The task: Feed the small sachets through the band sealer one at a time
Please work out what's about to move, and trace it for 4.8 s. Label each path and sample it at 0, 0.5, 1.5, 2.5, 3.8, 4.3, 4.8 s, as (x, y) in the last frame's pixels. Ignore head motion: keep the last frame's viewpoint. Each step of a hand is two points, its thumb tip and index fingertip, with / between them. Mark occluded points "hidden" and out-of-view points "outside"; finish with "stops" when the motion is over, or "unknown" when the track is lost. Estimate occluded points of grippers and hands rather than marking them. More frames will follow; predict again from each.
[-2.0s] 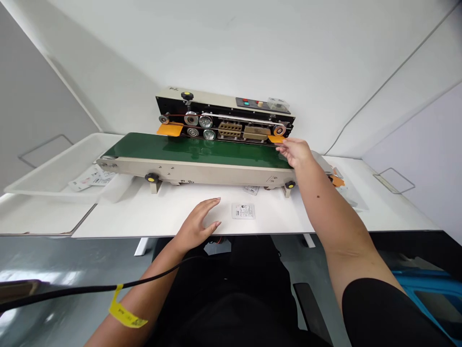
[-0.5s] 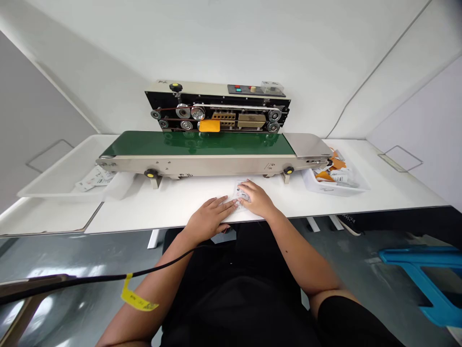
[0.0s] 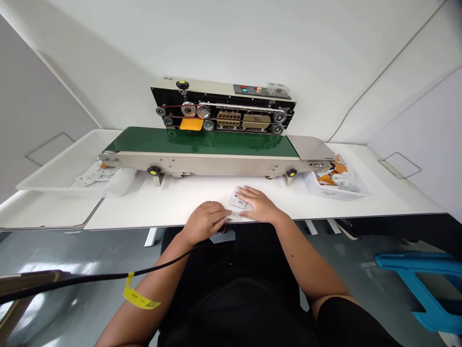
white printed sachet: (238, 200) (284, 162) (168, 118) (168, 118) (168, 118) (168, 118) hidden
white printed sachet: (235, 215) (223, 204) (217, 199) (254, 162) (251, 124) stops
left hand: (226, 218)/(234, 213) (216, 205)/(220, 203) (211, 201)/(213, 198) (218, 210)/(220, 195) (216, 207)/(221, 194) (216, 201)/(219, 188) (214, 201)/(216, 189)
right hand: (240, 216)/(235, 193) (283, 168)/(286, 166) (244, 193)/(241, 189) (266, 165)/(266, 163) (327, 161)/(330, 154) (325, 176)/(317, 159) unknown

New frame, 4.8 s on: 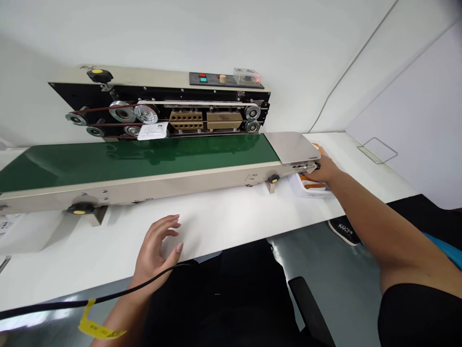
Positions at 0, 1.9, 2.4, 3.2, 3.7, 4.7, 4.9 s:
bunch of white and orange sachets: hidden (348, 147) (368, 142) (194, 240) (192, 244) (186, 252) (176, 259)
left hand: (179, 239)/(179, 223) (185, 240)/(189, 232) (186, 241)/(190, 237) (186, 246)/(184, 222) (203, 255)/(199, 225) (183, 241)/(188, 239) (181, 244)/(185, 242)

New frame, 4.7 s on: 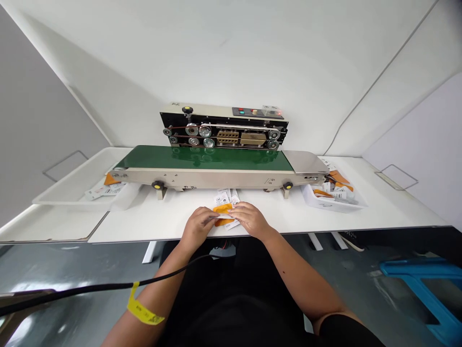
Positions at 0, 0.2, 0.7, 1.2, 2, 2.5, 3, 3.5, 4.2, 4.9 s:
bunch of white and orange sachets: (227, 209) (215, 210) stops
white printed sachet: (224, 216) (225, 216) (222, 219) (246, 180) (268, 145) (247, 144) stops
orange sachet: (222, 211) (222, 211) (222, 211) (211, 220) (215, 226) (216, 227) (196, 211) (201, 209) (216, 177) (230, 147)
left hand: (215, 217)/(219, 216) (215, 217)/(218, 217) (216, 220)/(219, 219) (216, 222)/(216, 209) (223, 240)/(227, 215) (223, 235)/(227, 212) (185, 206)/(195, 207) (204, 212)/(206, 207) (207, 215)/(208, 205) (226, 240)/(227, 214)
right hand: (234, 218)/(227, 217) (236, 215)/(230, 216) (227, 220)/(225, 220) (253, 182)/(252, 182) (275, 142)/(279, 146) (223, 226)/(217, 208) (223, 223)/(220, 209) (217, 215)/(214, 208) unknown

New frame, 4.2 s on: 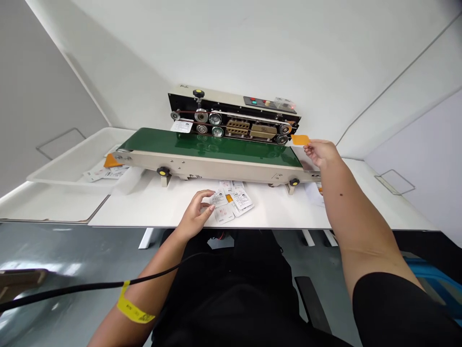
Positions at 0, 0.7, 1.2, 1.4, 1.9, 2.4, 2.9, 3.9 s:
orange sachet: (227, 168) (245, 135) stops
white printed sachet: (224, 214) (224, 214) (221, 209) (212, 205) (217, 201) (219, 196) (242, 186) (229, 130)
left hand: (214, 204)/(214, 195) (230, 230)/(233, 205) (222, 215)/(227, 209) (202, 198)/(207, 199) (208, 199)/(204, 204) (209, 199)/(207, 201) (221, 218)/(226, 207) (223, 209)/(219, 193)

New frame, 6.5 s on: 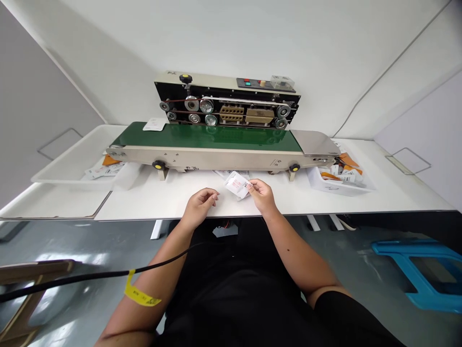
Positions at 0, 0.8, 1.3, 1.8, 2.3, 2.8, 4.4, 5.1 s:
white printed sachet: (238, 185) (291, 130) (290, 122) (288, 122) (265, 120) stops
white printed sachet: (243, 184) (243, 184) (243, 184) (243, 184) (243, 184) (234, 193) (297, 121) (264, 115)
left hand: (217, 194)/(217, 196) (218, 196)/(218, 198) (218, 197)/(219, 199) (218, 196)/(219, 198) (219, 196)/(219, 199) (227, 202)/(226, 190) (229, 207)/(232, 192) (230, 206)/(232, 189)
right hand: (247, 185)/(245, 186) (294, 127)/(302, 122) (292, 118)/(302, 110) (289, 116)/(298, 111) (271, 166)/(267, 159) (234, 204)/(230, 187) (300, 125)/(305, 122) (232, 210)/(223, 195)

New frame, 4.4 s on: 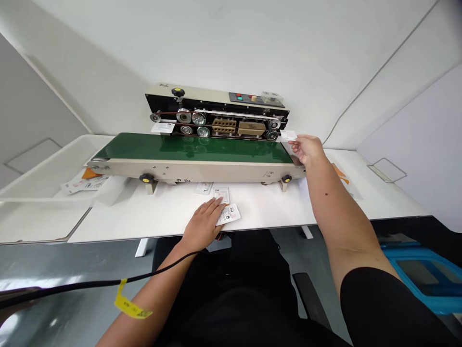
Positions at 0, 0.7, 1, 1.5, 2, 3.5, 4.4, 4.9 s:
white printed sachet: (288, 136) (257, 134) (257, 134) (257, 134) (257, 134) (257, 134) hidden hidden
white printed sachet: (230, 214) (227, 219) (226, 210) (249, 190) (257, 178) (239, 134) stops
orange sachet: hidden hidden (222, 217) (226, 213) (226, 213) (227, 224) (234, 217) (252, 194)
left hand: (222, 221)/(226, 205) (224, 221)/(226, 203) (227, 220)/(226, 201) (226, 221)/(226, 204) (226, 221)/(226, 204) (209, 205)/(208, 190) (221, 220)/(225, 204) (221, 225)/(224, 204)
right hand: (291, 139)/(296, 135) (226, 225)/(216, 209) (233, 211)/(225, 209) (252, 193)/(255, 188) (264, 178)/(265, 175) (224, 231)/(217, 220) (230, 220)/(223, 213) (260, 189)/(255, 186)

